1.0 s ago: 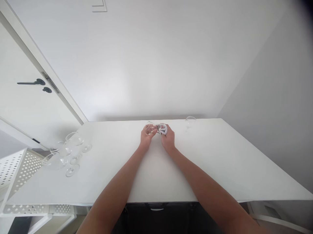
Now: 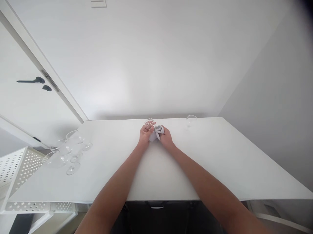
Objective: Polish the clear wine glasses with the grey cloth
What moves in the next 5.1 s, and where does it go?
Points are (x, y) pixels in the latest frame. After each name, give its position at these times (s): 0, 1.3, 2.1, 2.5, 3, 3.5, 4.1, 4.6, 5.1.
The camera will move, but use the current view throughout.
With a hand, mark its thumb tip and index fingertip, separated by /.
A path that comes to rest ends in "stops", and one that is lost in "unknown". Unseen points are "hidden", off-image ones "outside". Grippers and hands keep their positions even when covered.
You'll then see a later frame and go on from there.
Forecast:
clear wine glass: (150, 125) (150, 127) (148, 126) (153, 128) (151, 127) (154, 127) (183, 129) (192, 128) (191, 128)
grey cloth: (157, 133) hidden (158, 137) (160, 139) (157, 146) (159, 155) (181, 156) (192, 153) (176, 151)
left hand: (154, 127)/(152, 123) (154, 129)/(149, 123) (152, 126)/(149, 123) (160, 132)/(154, 123) (157, 128)/(151, 121) (159, 130)/(154, 121) (159, 130)/(157, 123) (155, 127)/(158, 131) (153, 125)/(153, 136)

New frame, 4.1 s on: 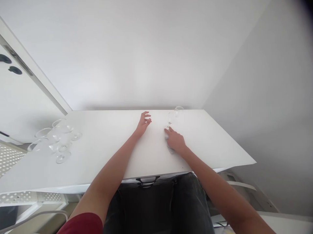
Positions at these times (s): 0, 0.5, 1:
clear wine glass: (171, 118) (179, 118) (178, 117)
grey cloth: (169, 142) (178, 139) (165, 138)
left hand: (151, 119)/(149, 113) (147, 116)/(149, 121) (145, 115)/(145, 125)
right hand: (169, 138)/(165, 130) (178, 135)/(175, 128) (168, 140)/(164, 134)

